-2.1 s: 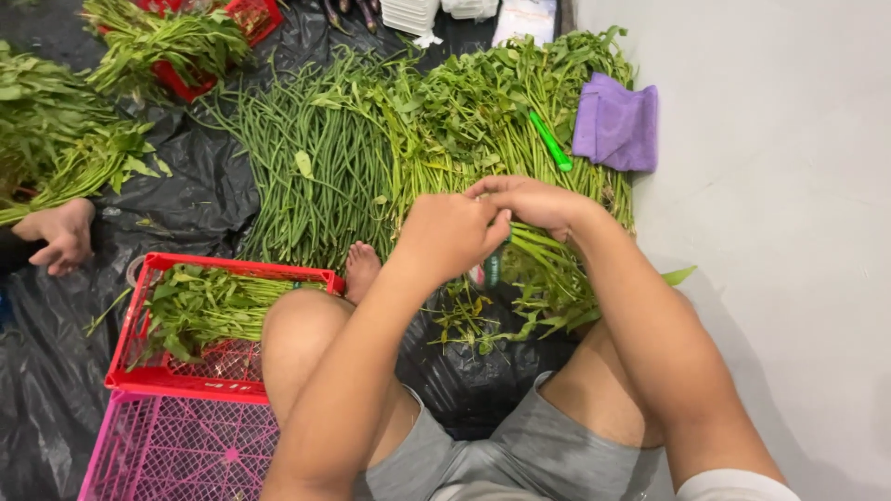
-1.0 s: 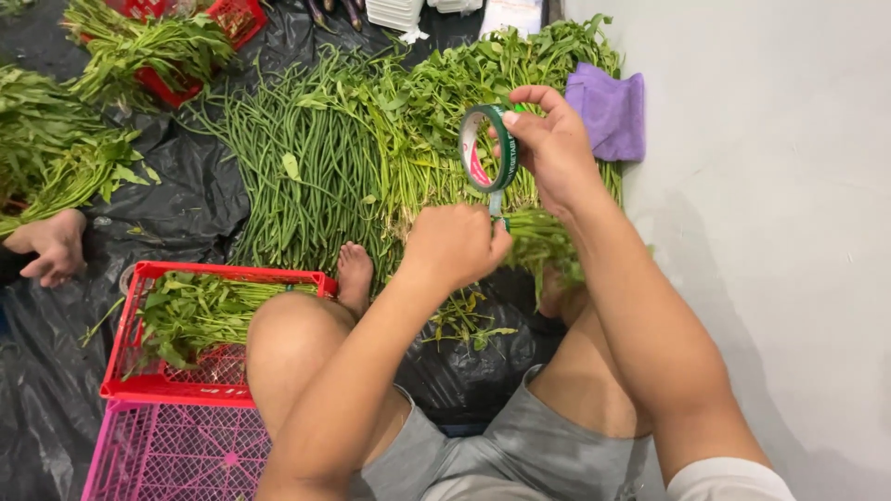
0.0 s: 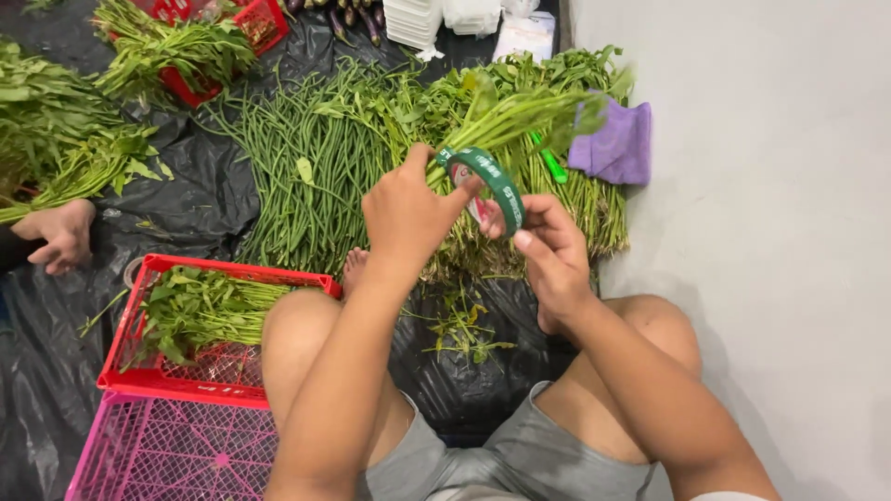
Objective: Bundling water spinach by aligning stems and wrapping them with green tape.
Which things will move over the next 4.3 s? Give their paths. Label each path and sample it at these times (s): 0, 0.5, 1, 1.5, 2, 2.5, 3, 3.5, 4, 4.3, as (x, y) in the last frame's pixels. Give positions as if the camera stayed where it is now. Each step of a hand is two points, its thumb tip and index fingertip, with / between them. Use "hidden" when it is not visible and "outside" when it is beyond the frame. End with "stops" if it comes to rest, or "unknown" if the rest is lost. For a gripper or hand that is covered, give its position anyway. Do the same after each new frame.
bunch of water spinach: (498, 125) (492, 132) (501, 127) (513, 118) (482, 95) (466, 111) (529, 188) stops
roll of green tape: (486, 191) (462, 207) (471, 210) (484, 199) (462, 170) (441, 187) (468, 251) stops
bright green utility knife: (548, 157) (548, 157) (548, 157) (537, 136) (513, 162) hidden hidden hidden hidden (627, 234)
left hand: (477, 167)/(427, 166) (454, 162)/(407, 174) (454, 166)/(415, 180) (461, 162)/(425, 176) (437, 140)/(405, 151) (423, 156)/(386, 159) (478, 211)/(444, 181) (479, 218)/(454, 185) stops
right hand: (519, 235)/(507, 207) (630, 143)/(619, 140) (549, 169)/(557, 176) (538, 162)/(553, 159) (515, 177)/(523, 182) (577, 179)/(558, 183) (564, 200)/(557, 200) (561, 209)/(557, 205) (562, 209)/(562, 203) (568, 205)/(568, 201)

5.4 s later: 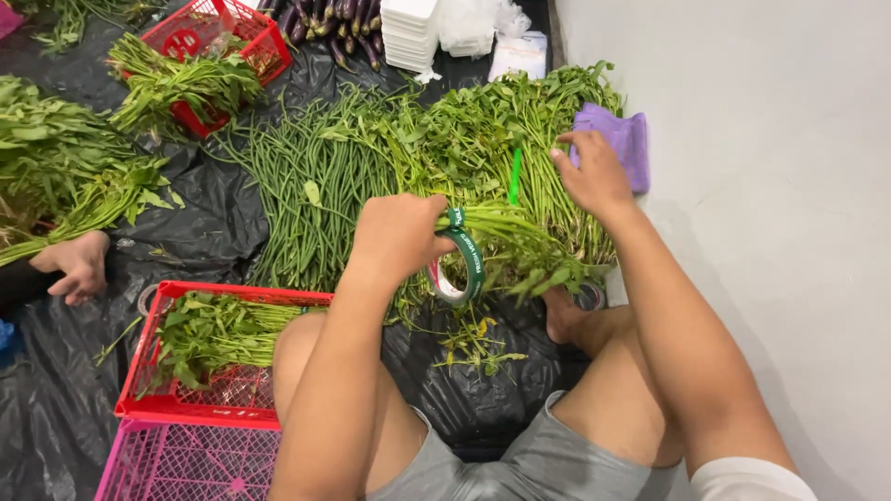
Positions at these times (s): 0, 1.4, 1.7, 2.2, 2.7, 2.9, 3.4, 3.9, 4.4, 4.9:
bunch of water spinach: (508, 232) (455, 188) (429, 169) (461, 152) (550, 173) (574, 167) (570, 149) (615, 157) (559, 151) (379, 139)
roll of green tape: (454, 266) (452, 246) (534, 148) (539, 184) stops
left hand: (451, 248)/(434, 214) (432, 223)/(391, 205) (389, 186)/(356, 190) (401, 176)/(386, 187) (457, 205)/(465, 201) (476, 228)/(482, 220) (514, 240)/(511, 208) (543, 258)/(533, 253) (525, 254)/(522, 236) (445, 195)/(458, 186)
right hand: (554, 155)/(559, 142) (478, 242)/(490, 242) (539, 159)/(560, 160) (533, 196)/(525, 184) (496, 186)/(462, 199) (515, 192)/(507, 179) (501, 193)/(502, 180) (592, 138)/(593, 144) (520, 162)/(525, 164) (457, 250)/(466, 176)

